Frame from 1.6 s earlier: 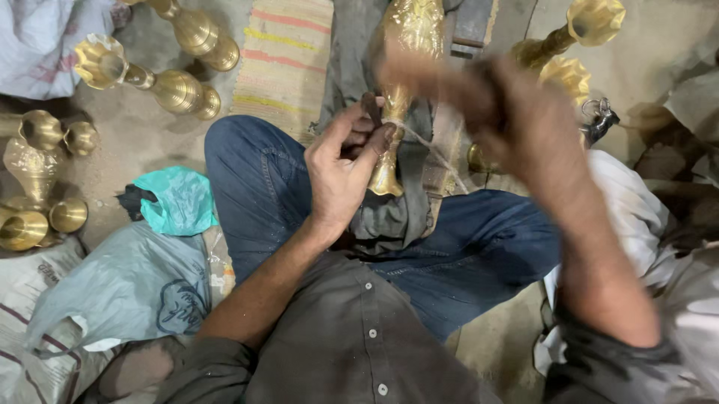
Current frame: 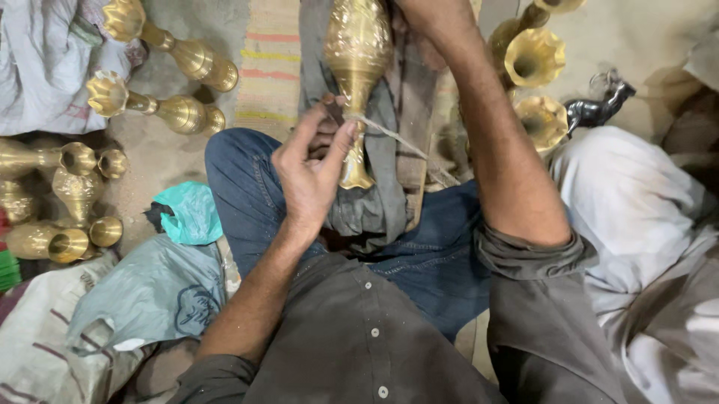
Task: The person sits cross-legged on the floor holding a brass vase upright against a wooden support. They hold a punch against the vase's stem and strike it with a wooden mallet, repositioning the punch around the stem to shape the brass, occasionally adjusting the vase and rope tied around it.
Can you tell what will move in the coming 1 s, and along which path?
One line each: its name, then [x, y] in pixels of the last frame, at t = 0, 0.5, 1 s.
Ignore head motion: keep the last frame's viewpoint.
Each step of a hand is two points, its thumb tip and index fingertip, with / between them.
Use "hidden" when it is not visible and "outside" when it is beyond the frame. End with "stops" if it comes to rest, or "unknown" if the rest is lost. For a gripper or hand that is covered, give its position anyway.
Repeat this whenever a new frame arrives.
dark metal punch: [335, 111] [332, 113] [356, 116]
left hand: [354, 119]/[335, 89] [353, 108]/[345, 80] [373, 128]/[369, 110]

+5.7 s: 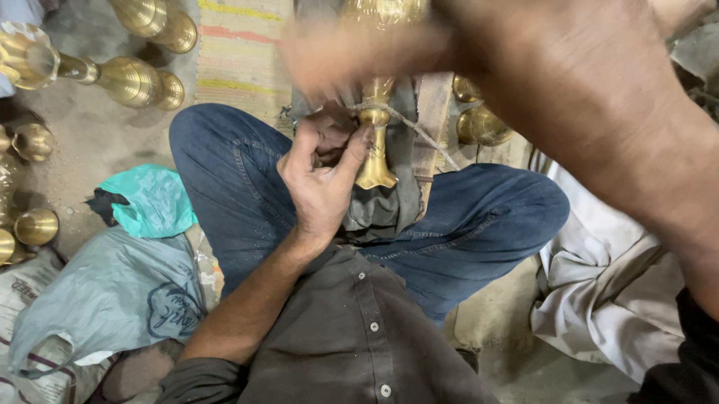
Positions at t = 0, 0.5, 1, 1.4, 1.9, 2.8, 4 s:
wooden mallet stick: [433, 45] [467, 71] [467, 65] [493, 56] [512, 52] [506, 61] [511, 105]
dark metal punch: [344, 119] [347, 127] [349, 136] [347, 121] [349, 114] [349, 117] hidden
left hand: [366, 132]/[344, 127] [364, 133]/[342, 129] [371, 138]/[349, 129] [368, 133]/[346, 116] [367, 132]/[345, 121] [368, 135]/[346, 121] [367, 149]/[347, 137]
right hand: [482, 28]/outside [494, 41]/[473, 14] [489, 55]/[480, 28] [484, 68]/[498, 26] [491, 72]/[496, 28] [500, 70]/[503, 54] [502, 102]/[507, 90]

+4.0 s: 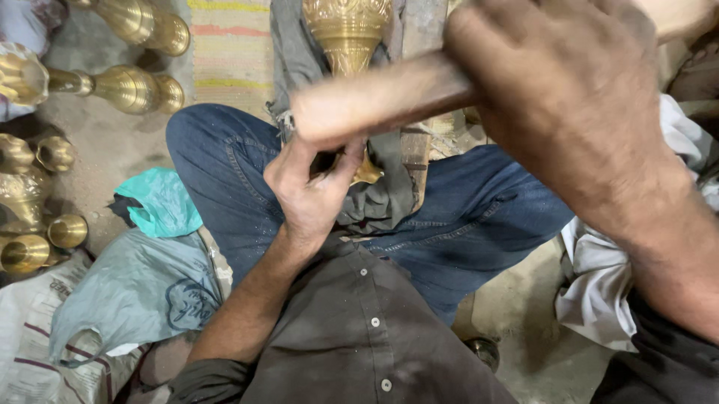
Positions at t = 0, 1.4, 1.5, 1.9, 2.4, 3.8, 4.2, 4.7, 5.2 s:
wooden mallet stick: hidden [478, 169] [460, 222] [324, 298] [324, 298] [324, 298] [324, 298] [324, 298] [387, 272]
dark metal punch: hidden [226, 111] [215, 111] [287, 116] [283, 154] [302, 123] [309, 118] [324, 87] [350, 66]
engraved brass vase: [349, 47] [349, 47] [349, 47] [328, 21] [345, 26] [334, 19] [317, 11] [316, 48] [316, 48]
left hand: [361, 138]/[338, 127] [253, 112]/[231, 106] [239, 108]/[220, 104] [301, 125]/[292, 117] [297, 158]/[291, 148] [318, 133]/[311, 123] [323, 127]/[317, 117] [343, 97]/[336, 83] [369, 81]/[361, 51]
right hand: [497, 74]/[499, 61] [478, 202]/[514, 177] [461, 233]/[495, 220] [390, 188]/[388, 165] [413, 163]/[418, 158] [401, 157]/[405, 153] [392, 158]/[394, 154] [393, 190]/[412, 176] [430, 253]/[436, 210]

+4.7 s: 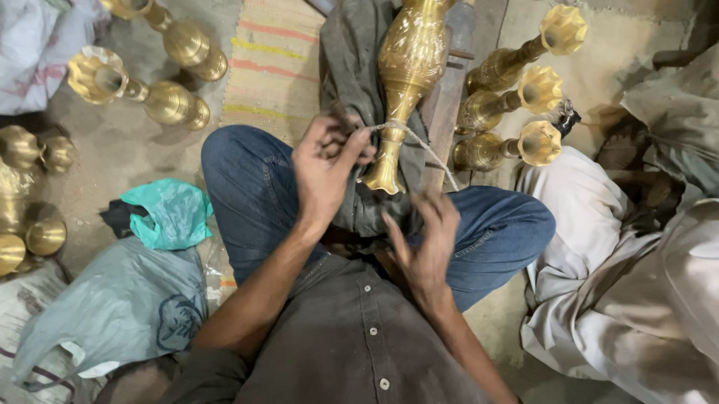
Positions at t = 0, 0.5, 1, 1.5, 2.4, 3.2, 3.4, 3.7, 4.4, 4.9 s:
wooden mallet stick: [390, 267] [414, 277] [466, 41] [438, 41] [441, 65] [457, 78] [460, 82] [461, 72] [476, 93] [480, 81]
dark metal punch: [347, 126] [372, 112] [376, 111] [366, 105] [364, 109] [364, 115] [365, 117] [366, 123] [361, 127] [356, 121]
left hand: [363, 135]/[357, 123] [387, 125]/[381, 102] [389, 125]/[380, 100] [382, 122]/[373, 96] [382, 122]/[373, 98] [378, 134]/[366, 113] [378, 134]/[365, 112] [379, 141]/[366, 117] [374, 139]/[362, 117] [371, 141]/[357, 129]
right hand: [391, 219]/[411, 208] [421, 278]/[421, 242] [473, 45]/[477, 18] [458, 39]/[463, 39] [435, 51]/[450, 42] [448, 63]/[461, 56] [453, 66]/[464, 64] [443, 75]/[456, 67] [440, 87]/[452, 74] [452, 88]/[465, 80]

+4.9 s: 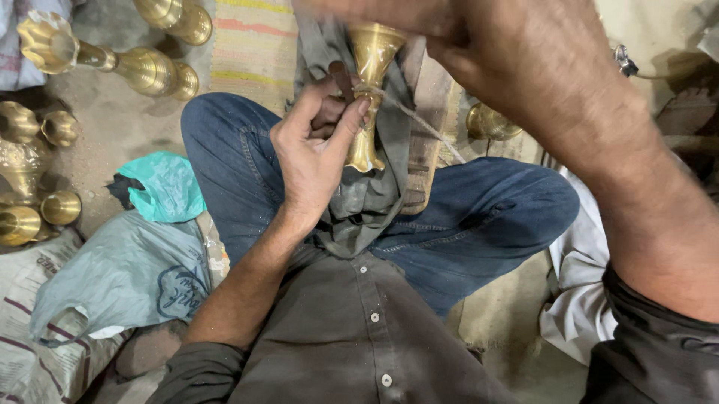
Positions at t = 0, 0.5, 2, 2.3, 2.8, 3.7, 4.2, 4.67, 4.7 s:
wooden mallet stick: [410, 11] [413, 35] [426, 53] [436, 72] [442, 46] [447, 81] [454, 82] [463, 72] [463, 67]
dark metal punch: [344, 83] [349, 95] [349, 105] [350, 102] [351, 96] hidden hidden [368, 110] [367, 109]
left hand: [363, 107]/[346, 93] [362, 110]/[345, 89] [365, 120]/[347, 97] [364, 119]/[344, 97] [365, 117]/[347, 99] [368, 126]/[356, 112] [367, 125]/[358, 104] [368, 126]/[358, 111] [368, 126]/[358, 111]
right hand: [456, 36]/[472, 24] [453, 45]/[471, 24] [467, 67]/[478, 32] [471, 68]/[477, 43] [489, 70]/[485, 50] [489, 90]/[486, 64] [480, 87]/[483, 64] [498, 98]/[486, 61] [499, 98]/[487, 65]

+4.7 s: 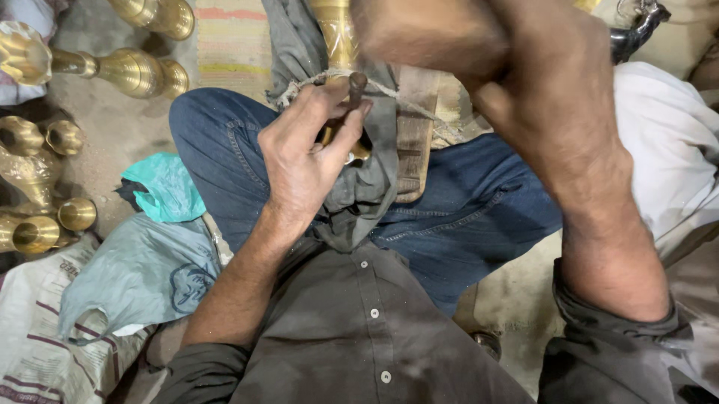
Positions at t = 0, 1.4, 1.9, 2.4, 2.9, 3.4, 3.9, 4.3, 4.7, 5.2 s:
wooden mallet stick: [455, 34] outside outside outside [442, 10] [435, 11] [457, 9] [445, 34] [447, 33] [452, 16]
dark metal punch: [356, 91] [249, 100] [308, 99] [374, 70] [358, 74] [351, 82] [348, 83] [349, 80] [350, 77] [351, 73]
engraved brass vase: [337, 36] [371, 7] [359, 1] outside stops
left hand: [360, 109]/[346, 94] [268, 101]/[257, 88] [322, 112]/[316, 91] [385, 94]/[379, 53] [372, 92]/[352, 75] [367, 95]/[343, 84] [364, 94]/[342, 74] [365, 95]/[343, 78] [366, 96]/[342, 72] [366, 94]/[343, 63]
right hand: [499, 65]/[480, 28] outside unknown

